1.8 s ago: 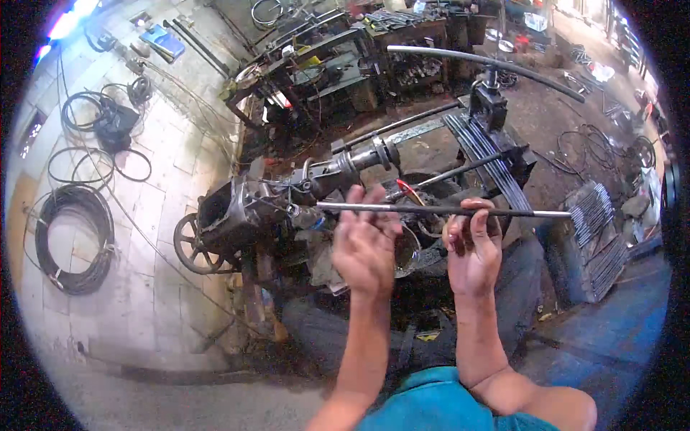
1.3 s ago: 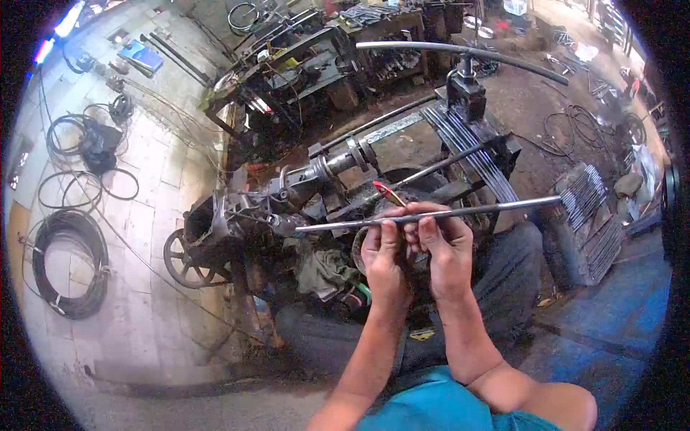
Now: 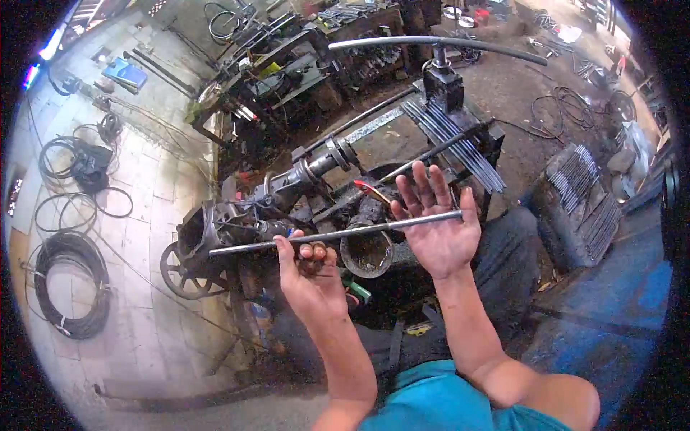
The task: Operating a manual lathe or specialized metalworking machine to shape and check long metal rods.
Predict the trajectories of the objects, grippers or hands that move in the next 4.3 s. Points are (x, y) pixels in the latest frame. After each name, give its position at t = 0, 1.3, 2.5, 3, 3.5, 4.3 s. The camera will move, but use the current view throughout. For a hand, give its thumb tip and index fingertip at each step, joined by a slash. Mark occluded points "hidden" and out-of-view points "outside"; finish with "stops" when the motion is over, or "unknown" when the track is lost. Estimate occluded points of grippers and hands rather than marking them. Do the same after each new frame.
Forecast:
steel rod with shiny threaded ends: (336, 234) (411, 199) (562, 205) (585, 191) (585, 191) hidden
left hand: (271, 242)/(293, 233) (233, 238)/(267, 168) (555, 194)/(549, 195) (569, 202)/(563, 203) (576, 223)/(570, 225) (476, 181)/(483, 177)
right hand: (473, 188)/(433, 163) (465, 202)/(433, 187) (583, 179)/(575, 189) (584, 215)/(579, 227) (571, 243)/(568, 249) (492, 179)/(491, 182)

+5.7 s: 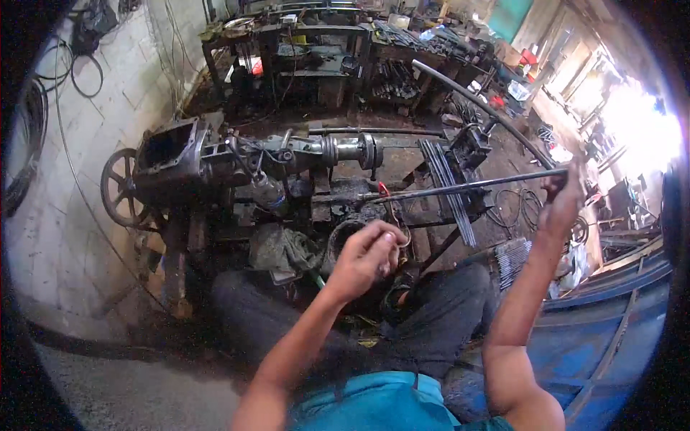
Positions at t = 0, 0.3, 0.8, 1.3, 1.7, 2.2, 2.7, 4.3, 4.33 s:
dark steel rod: (472, 184) (475, 199) (492, 212) (501, 180) (496, 168) (472, 155) (466, 153) stops
screw vise with long T-bar handle: (494, 113) (494, 113) (494, 113) (494, 113) (494, 113) (494, 113) (494, 113) (524, 135) (523, 132)
left hand: (390, 236)/(402, 240) (395, 207)/(400, 201) (458, 188)/(464, 196) (453, 161)/(448, 154) (456, 166)/(450, 156) (445, 154)/(438, 152) (424, 151)/(420, 152) (228, 148)/(231, 136) (234, 146)/(238, 134)
right hand: (575, 162)/(562, 164) (555, 207)/(543, 213) (533, 222)/(524, 222) (525, 184)/(517, 184) (518, 172)/(510, 173) (493, 151)/(487, 156) (527, 161)/(516, 163) (515, 203)/(506, 195) (524, 202)/(515, 195)

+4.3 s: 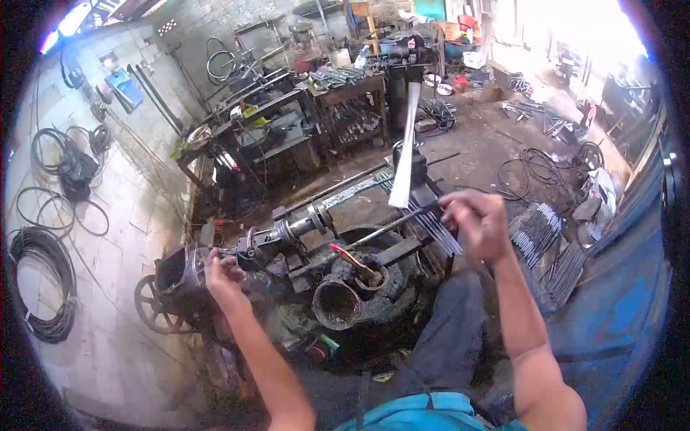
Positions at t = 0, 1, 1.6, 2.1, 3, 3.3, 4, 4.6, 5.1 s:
screw vise with long T-bar handle: (409, 142) (398, 131) (421, 135) (415, 135) (414, 134) (426, 134) (418, 127) (409, 127) (409, 127)
red-handled brush: (353, 261) (353, 261) (353, 261) (353, 261) (353, 261) (353, 261) (353, 261) (355, 266) (383, 174)
left hand: (210, 261)/(211, 250) (337, 140)/(326, 150) (347, 124)/(336, 135) (347, 122)/(338, 131) (342, 119)/(337, 128) (350, 121)/(345, 129) (325, 165)/(313, 137) (306, 287)/(303, 273) (305, 296)/(297, 282)
right hand: (457, 205)/(446, 202) (487, 101)/(475, 100) (518, 121)/(517, 131) (517, 131)/(514, 142) (525, 120)/(522, 138) (530, 124)/(530, 144) (508, 144)/(499, 145) (354, 265)/(358, 260) (380, 163)/(387, 170)

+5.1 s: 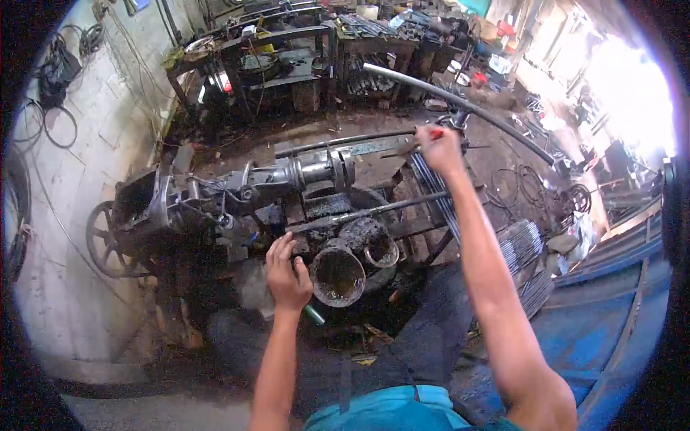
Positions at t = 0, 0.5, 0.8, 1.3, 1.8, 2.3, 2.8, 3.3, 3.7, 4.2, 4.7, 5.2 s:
red-handled brush: (423, 141) (434, 128) (443, 123) (422, 132) (414, 162) (382, 233) (371, 234) (353, 246) (334, 257) (304, 276) (304, 276) hidden
thin dark metal lever bar: hidden hidden hidden hidden hidden hidden hidden hidden (199, 202) (145, 186) (104, 173) (128, 161)
left hand: (296, 259)/(291, 241) (289, 260)/(284, 243) (290, 259)/(285, 243) (286, 253)/(282, 238) (271, 263)/(266, 247) (277, 272)/(259, 253) (275, 273)/(268, 267) (268, 277)/(263, 269) (275, 267)/(272, 271) (287, 300)/(270, 270) (95, 231)/(89, 231) (95, 239)/(91, 238)
right hand: (421, 127)/(424, 138) (423, 120)/(432, 134) (420, 119)/(425, 129) (415, 122)/(416, 134) (412, 146)/(412, 156) (374, 225)/(384, 232) (355, 236)/(378, 225) (211, 217)/(215, 194) (185, 126)/(194, 147) unknown

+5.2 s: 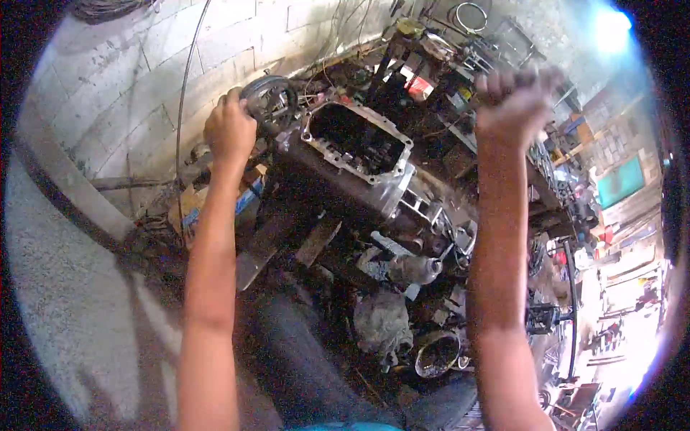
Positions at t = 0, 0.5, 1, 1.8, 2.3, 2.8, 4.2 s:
spoked pulley wheel: (262, 112) (262, 111) (264, 110) (264, 110) (254, 114) (257, 116) (267, 126)
thin dark metal lever bar: (442, 131) (429, 111) (420, 114) (395, 100) (393, 109) (322, 121) (533, 253)
left hand: (244, 100)/(239, 93) (247, 96)/(242, 90) (244, 106)/(240, 96) (240, 108)/(237, 98) (232, 115)/(226, 103) (231, 110)/(229, 102) (302, 234)/(298, 215)
right hand: (558, 69)/(522, 83) (516, 16)/(490, 41) (515, 34)/(483, 51) outside/(466, 24) (485, 19)/(455, 38) outside/(274, 37) (640, 170)/(612, 195)

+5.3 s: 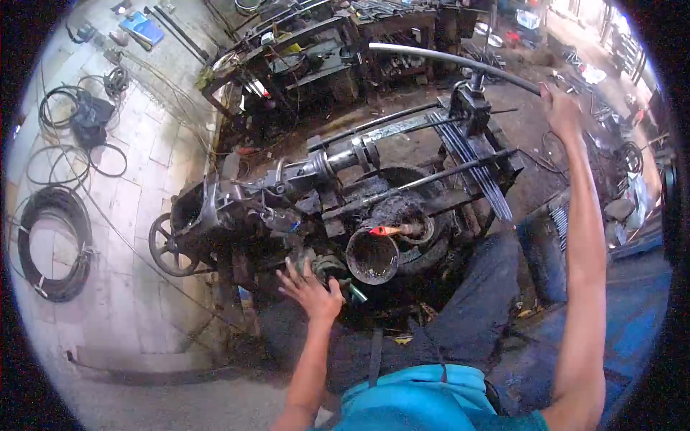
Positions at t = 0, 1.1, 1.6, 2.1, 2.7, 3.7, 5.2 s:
dark steel rod: (458, 119) (458, 119) (458, 119) (445, 122) (430, 129) (431, 125) (425, 128)
screw vise with long T-bar handle: (479, 67) (470, 69) (479, 69) (475, 73) (459, 77) (450, 81) (441, 79)
green-handled control lever: (357, 293) (328, 281) stops
left hand: (327, 283)/(304, 262) (335, 272)/(314, 255) (338, 277)/(319, 256) stops
right hand: (542, 83)/(545, 80) (568, 100)/(561, 108) (560, 90)/(559, 102) (557, 93)/(556, 99) (545, 96)/(546, 105) (545, 93)/(544, 101) (534, 91)/(537, 104)

